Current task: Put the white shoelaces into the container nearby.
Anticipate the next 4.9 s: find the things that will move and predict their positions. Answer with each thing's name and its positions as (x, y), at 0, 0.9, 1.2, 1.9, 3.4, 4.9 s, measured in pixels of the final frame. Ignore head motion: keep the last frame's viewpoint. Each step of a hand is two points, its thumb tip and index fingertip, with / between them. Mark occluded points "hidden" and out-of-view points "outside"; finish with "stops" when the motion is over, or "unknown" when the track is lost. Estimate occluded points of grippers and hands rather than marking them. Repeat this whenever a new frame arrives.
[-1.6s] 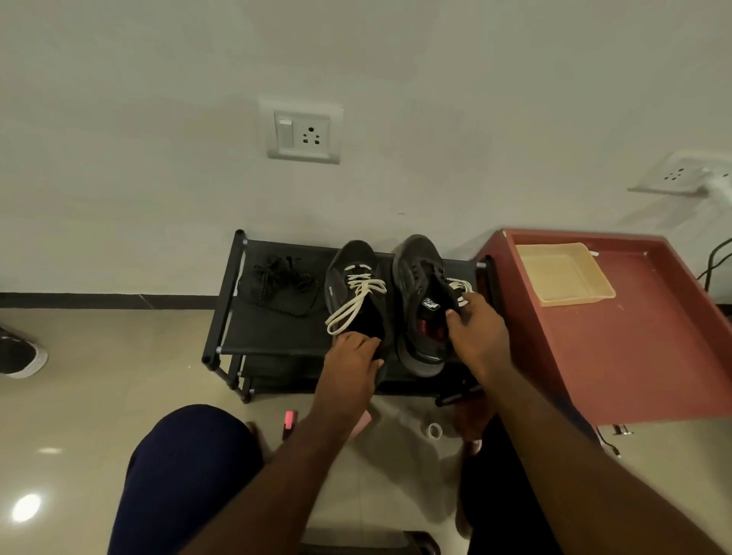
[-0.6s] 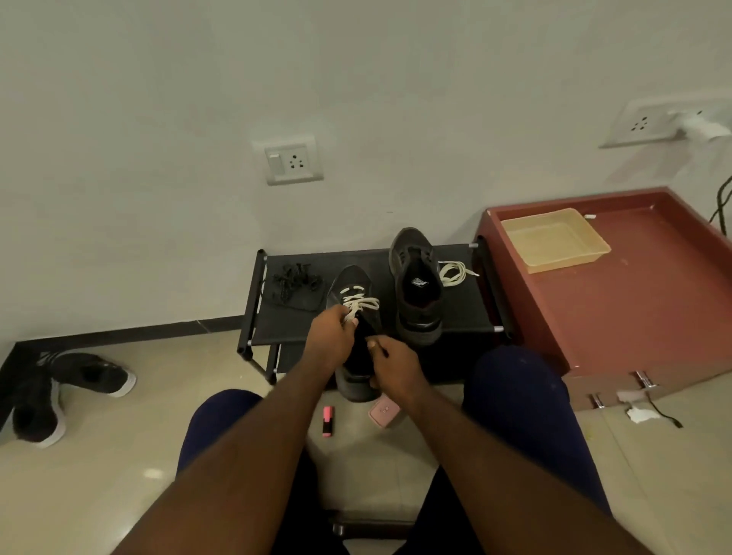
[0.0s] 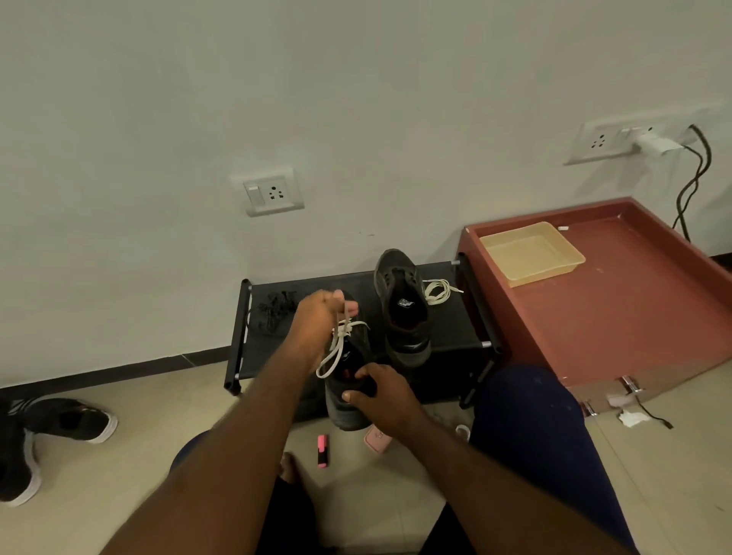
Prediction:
black sneaker with white lacing: (350, 368) (346, 355) stops
white shoelace of the sneaker: (341, 335) (343, 327) (341, 327) (346, 325) (361, 278) (342, 322)
left hand: (338, 291)/(346, 305) (343, 341)/(335, 343) (324, 298)/(334, 307) (343, 356)/(340, 344) (387, 191)/(393, 193) (307, 308)/(310, 312)
right hand: (347, 395)/(357, 380) (346, 393)/(356, 379) (345, 394)/(356, 379) (346, 401)/(351, 383) (345, 389)/(353, 381) (362, 352)/(358, 337)

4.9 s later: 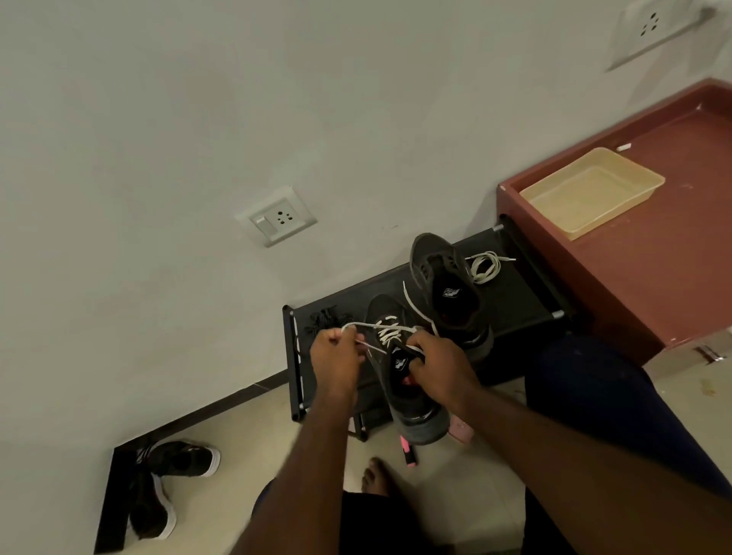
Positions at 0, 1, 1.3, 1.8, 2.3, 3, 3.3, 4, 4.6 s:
black sneaker with white lacing: (403, 366) (433, 424) (434, 426) (418, 412) (406, 371) (410, 381) (409, 387) stops
white shoelace of the sneaker: (388, 331) (415, 389) (414, 384) (401, 376) (393, 339) (392, 348) (394, 354) stops
left hand: (346, 330)/(350, 333) (420, 427)/(413, 410) (406, 427)/(397, 412) (403, 432)/(398, 420) (407, 378)/(400, 354) (389, 383)/(395, 364) (396, 392)/(387, 367) (389, 389)/(397, 392) (394, 392)/(405, 400)
right hand: (416, 361)/(408, 346) (449, 422)/(462, 420) (458, 405)/(462, 409) (438, 396)/(443, 403) (424, 363)/(427, 363) (428, 366)/(431, 368) (429, 389)/(427, 379) (410, 377)/(408, 380) (410, 375)/(410, 381)

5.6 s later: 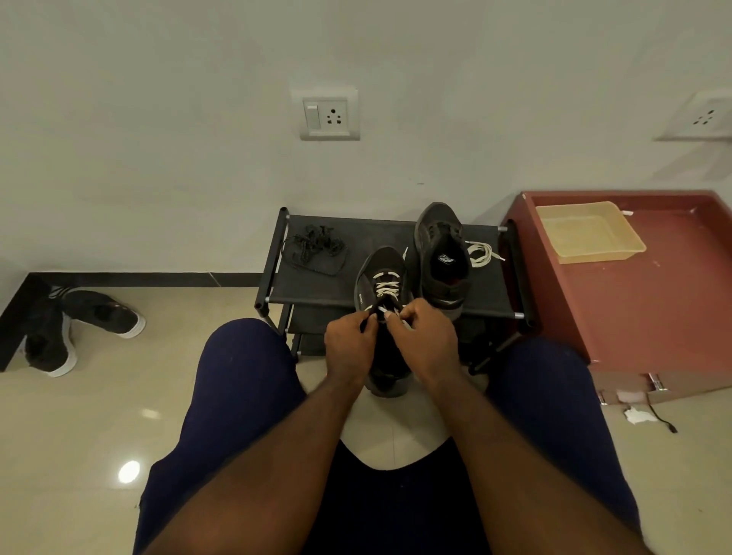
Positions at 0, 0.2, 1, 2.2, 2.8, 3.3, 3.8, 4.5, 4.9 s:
white shoelace of the sneaker: (387, 291) (387, 292) (387, 292) (408, 271) (400, 282) (398, 284) (400, 285) (398, 287) (404, 284)
left hand: (372, 315)/(377, 323) (369, 315)/(374, 325) (372, 315)/(378, 322) (371, 314)/(375, 315) (382, 317)/(384, 310) (400, 315)/(393, 310) (383, 297)/(385, 303) (387, 298)/(385, 309) (398, 292)/(398, 300)
right hand: (392, 312)/(397, 321) (389, 319)/(387, 324) (397, 318)/(395, 310) (447, 239)/(450, 217) (409, 333)/(410, 324) (414, 332)/(410, 332) (412, 326)/(408, 321) (415, 324)/(412, 315) (421, 323)/(421, 312)

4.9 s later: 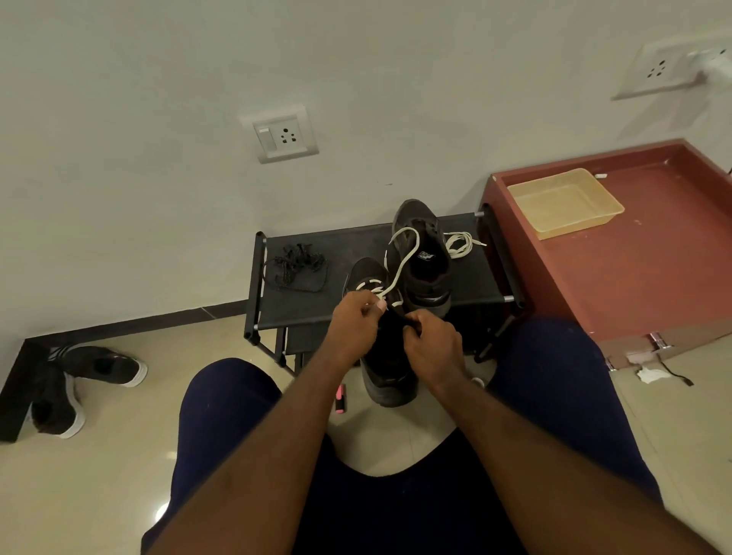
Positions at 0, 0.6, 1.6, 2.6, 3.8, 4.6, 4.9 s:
left hand: (379, 300)/(380, 308) (381, 312)/(377, 309) (356, 273)/(365, 277) (342, 268)/(348, 271) (358, 276)/(357, 274) (352, 258)/(353, 255) (372, 315)/(364, 314)

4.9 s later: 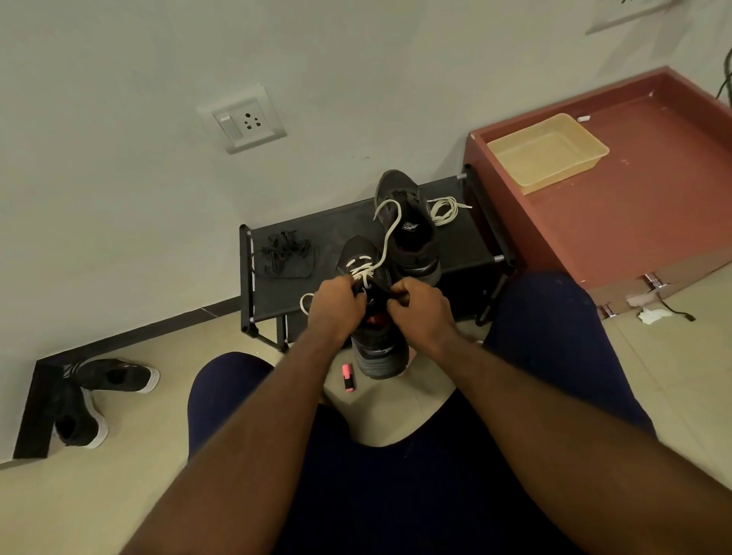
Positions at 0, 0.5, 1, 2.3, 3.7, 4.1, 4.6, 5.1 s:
white shoelace of the sneaker: (367, 271) (364, 273) (381, 269) (363, 284) (364, 278) (355, 320) (377, 274) (368, 274)
left hand: (361, 293)/(353, 293) (355, 300)/(355, 290) (384, 252)/(388, 265) (347, 270)/(353, 270) (342, 248)/(350, 242) (372, 280)/(371, 278) (373, 266)/(385, 256) (357, 228)/(357, 226)

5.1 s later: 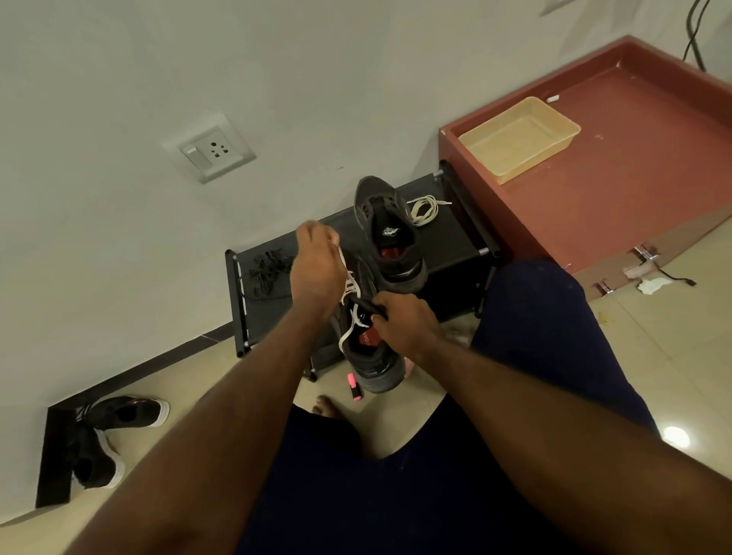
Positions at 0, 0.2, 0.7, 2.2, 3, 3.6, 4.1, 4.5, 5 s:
white shoelace of the sneaker: (350, 286) (355, 277) (364, 277) (344, 282) (344, 285) (344, 284) (342, 286) stops
left hand: (332, 241)/(333, 240) (357, 274)/(342, 286) (357, 234)/(363, 244) (345, 313)/(348, 315) (325, 295)/(331, 304) (341, 288)/(347, 291) (337, 302)/(341, 301) (342, 316)/(345, 314) (341, 304)/(345, 312)

